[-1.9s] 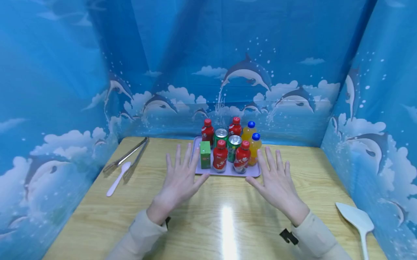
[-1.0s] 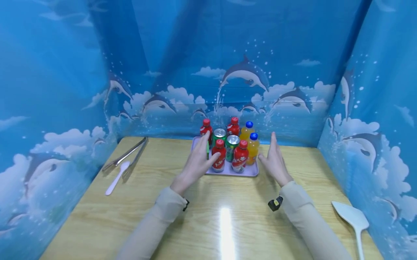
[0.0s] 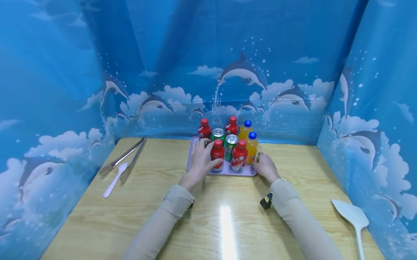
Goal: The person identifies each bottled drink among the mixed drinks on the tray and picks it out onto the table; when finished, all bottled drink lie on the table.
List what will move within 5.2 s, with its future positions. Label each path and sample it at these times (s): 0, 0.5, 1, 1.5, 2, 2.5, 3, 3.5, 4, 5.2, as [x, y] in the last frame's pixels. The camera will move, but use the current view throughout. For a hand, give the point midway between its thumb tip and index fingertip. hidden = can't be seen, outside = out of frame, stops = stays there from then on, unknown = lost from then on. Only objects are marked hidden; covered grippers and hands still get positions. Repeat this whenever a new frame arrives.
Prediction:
red drink bottle: [218, 155] [218, 156] [221, 156] [221, 156] [219, 154] [216, 145] [205, 133] [190, 126] [173, 126] [164, 130]
left hand: [218, 151] [220, 152] [223, 154] [223, 152] [221, 150] [216, 141] [204, 127] [190, 119] [172, 119] [163, 124]

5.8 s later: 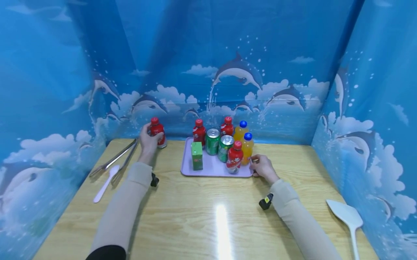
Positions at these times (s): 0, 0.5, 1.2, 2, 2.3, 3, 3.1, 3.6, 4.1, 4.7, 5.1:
red drink bottle: [235, 157] [235, 157] [235, 157] [235, 157] [235, 157] [235, 157] [235, 157] [235, 158] [233, 153] [227, 144] [219, 133]
left hand: [156, 128] [154, 126] [180, 114] [227, 137] [233, 145] [236, 153] [236, 153] [236, 156] [234, 150] [228, 140] [218, 130]

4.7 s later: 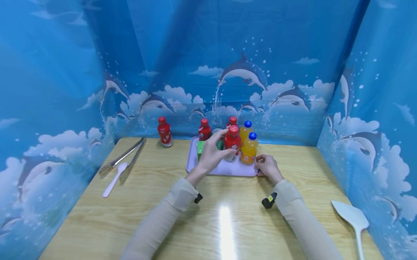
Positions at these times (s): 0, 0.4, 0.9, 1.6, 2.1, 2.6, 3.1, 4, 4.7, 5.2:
red drink bottle: [232, 143] [224, 132] [204, 120] [180, 120] [179, 124] [179, 128] [180, 130] stops
left hand: [233, 139] [223, 129] [203, 116] [180, 115] [178, 120] [179, 124] [180, 127] [178, 126] [194, 114] [237, 130]

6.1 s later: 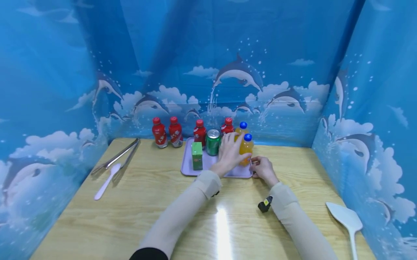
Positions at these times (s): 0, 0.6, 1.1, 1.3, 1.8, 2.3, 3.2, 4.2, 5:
orange drink bottle with blue cap: [246, 150] [247, 152] [248, 147] [247, 145] [241, 135] [228, 126] [187, 123] [158, 136] [154, 142]
left hand: [248, 142] [249, 145] [251, 140] [250, 137] [242, 127] [229, 116] [185, 113] [157, 128] [153, 133]

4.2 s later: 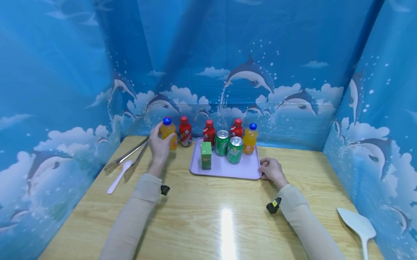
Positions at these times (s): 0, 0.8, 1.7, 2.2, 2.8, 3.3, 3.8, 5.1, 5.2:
orange drink bottle with blue cap: [169, 134] [165, 140] stops
left hand: [168, 127] [164, 132] [163, 134] [161, 125] [189, 113] [203, 120] [208, 127] stops

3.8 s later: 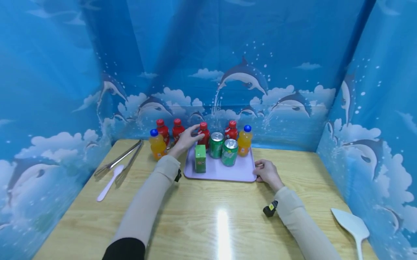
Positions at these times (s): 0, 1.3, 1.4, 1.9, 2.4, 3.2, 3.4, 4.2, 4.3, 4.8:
red drink bottle: [203, 135] [202, 132] [201, 130] [198, 121] [190, 116] [180, 130] [179, 133] [178, 143] stops
left hand: [202, 129] [201, 128] [201, 126] [197, 117] [191, 112] [181, 124] [179, 128] [177, 138] stops

